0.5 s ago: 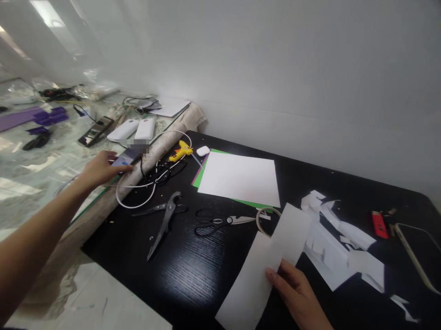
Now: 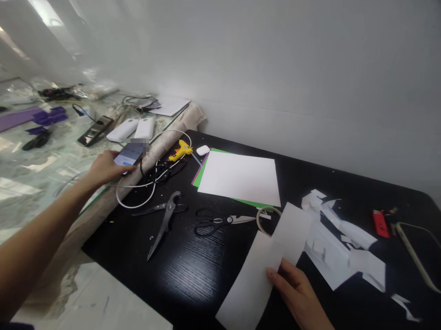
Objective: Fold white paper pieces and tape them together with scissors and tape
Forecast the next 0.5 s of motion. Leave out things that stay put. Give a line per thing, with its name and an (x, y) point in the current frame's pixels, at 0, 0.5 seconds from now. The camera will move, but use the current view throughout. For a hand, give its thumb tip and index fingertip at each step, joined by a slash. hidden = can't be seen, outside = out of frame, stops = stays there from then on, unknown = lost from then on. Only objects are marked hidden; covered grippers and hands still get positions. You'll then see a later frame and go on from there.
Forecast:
left hand: (138, 167)/(124, 159) (133, 159)/(127, 159)

